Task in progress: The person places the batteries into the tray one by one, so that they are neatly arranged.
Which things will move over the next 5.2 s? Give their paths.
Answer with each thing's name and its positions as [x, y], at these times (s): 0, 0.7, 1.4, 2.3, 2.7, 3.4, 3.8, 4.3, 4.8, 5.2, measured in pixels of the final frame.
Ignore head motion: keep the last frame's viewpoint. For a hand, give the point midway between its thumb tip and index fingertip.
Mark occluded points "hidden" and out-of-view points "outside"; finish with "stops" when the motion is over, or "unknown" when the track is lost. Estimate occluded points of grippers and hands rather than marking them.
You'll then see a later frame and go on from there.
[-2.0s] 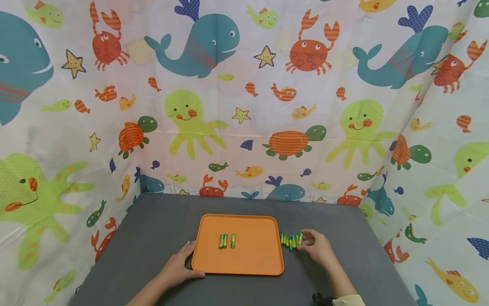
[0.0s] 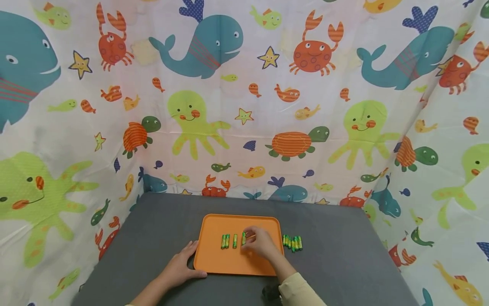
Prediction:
right hand: [244, 238] [237, 240] [237, 240] [257, 229] [272, 227] [293, 231] [300, 238] [300, 242] [304, 242] [302, 235]

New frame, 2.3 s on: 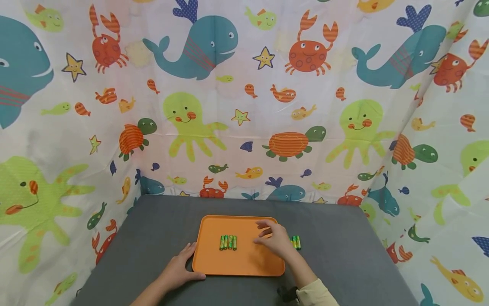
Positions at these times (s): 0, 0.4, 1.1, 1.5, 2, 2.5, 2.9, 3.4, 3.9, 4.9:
green and yellow battery: [299, 242] [299, 242] [299, 242] [299, 242] [298, 242] [303, 243] [300, 236] [292, 231] [275, 231] [247, 233]
right hand: [256, 230] [270, 228] [292, 231] [298, 238] [299, 242] [303, 242] [301, 235] [291, 231] [275, 230] [248, 232]

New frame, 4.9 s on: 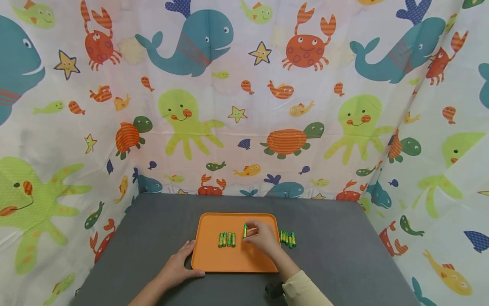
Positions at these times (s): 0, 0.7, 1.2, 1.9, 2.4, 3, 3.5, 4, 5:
green and yellow battery: [245, 231] [237, 240] stops
right hand: [246, 230] [237, 239] [239, 238] [255, 224] [276, 220] [292, 229] [295, 238] [294, 241] [291, 229]

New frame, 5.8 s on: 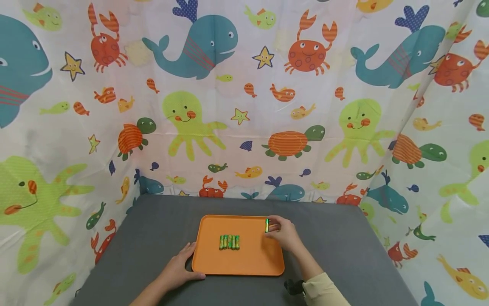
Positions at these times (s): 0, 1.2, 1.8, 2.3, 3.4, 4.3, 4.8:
green and yellow battery: [267, 226] [241, 242] stops
right hand: [267, 225] [242, 240] [243, 239] [248, 231] [276, 222] [293, 241] [291, 244]

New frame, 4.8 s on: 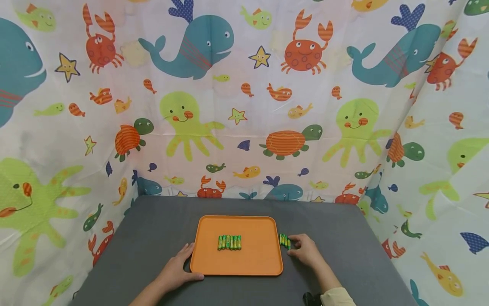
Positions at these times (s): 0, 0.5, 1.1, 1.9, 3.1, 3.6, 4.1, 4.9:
green and yellow battery: [289, 244] [292, 242] [279, 234] [255, 235] [243, 243] [249, 244] stops
right hand: [290, 244] [293, 240] [279, 233] [255, 234] [243, 242] [252, 234] [266, 231] [288, 237]

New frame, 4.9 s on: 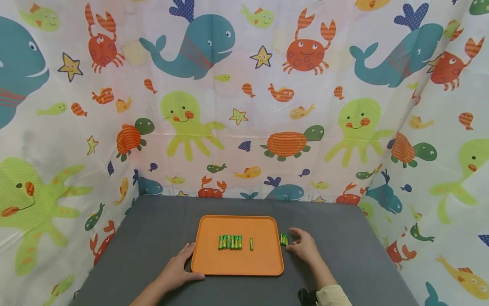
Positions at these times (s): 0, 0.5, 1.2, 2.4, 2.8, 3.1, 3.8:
green and yellow battery: [287, 241] [286, 242] [286, 234] [255, 241] [250, 243] stops
right hand: [289, 238] [287, 241] [287, 233] [256, 240] [251, 242] [248, 243] [256, 237]

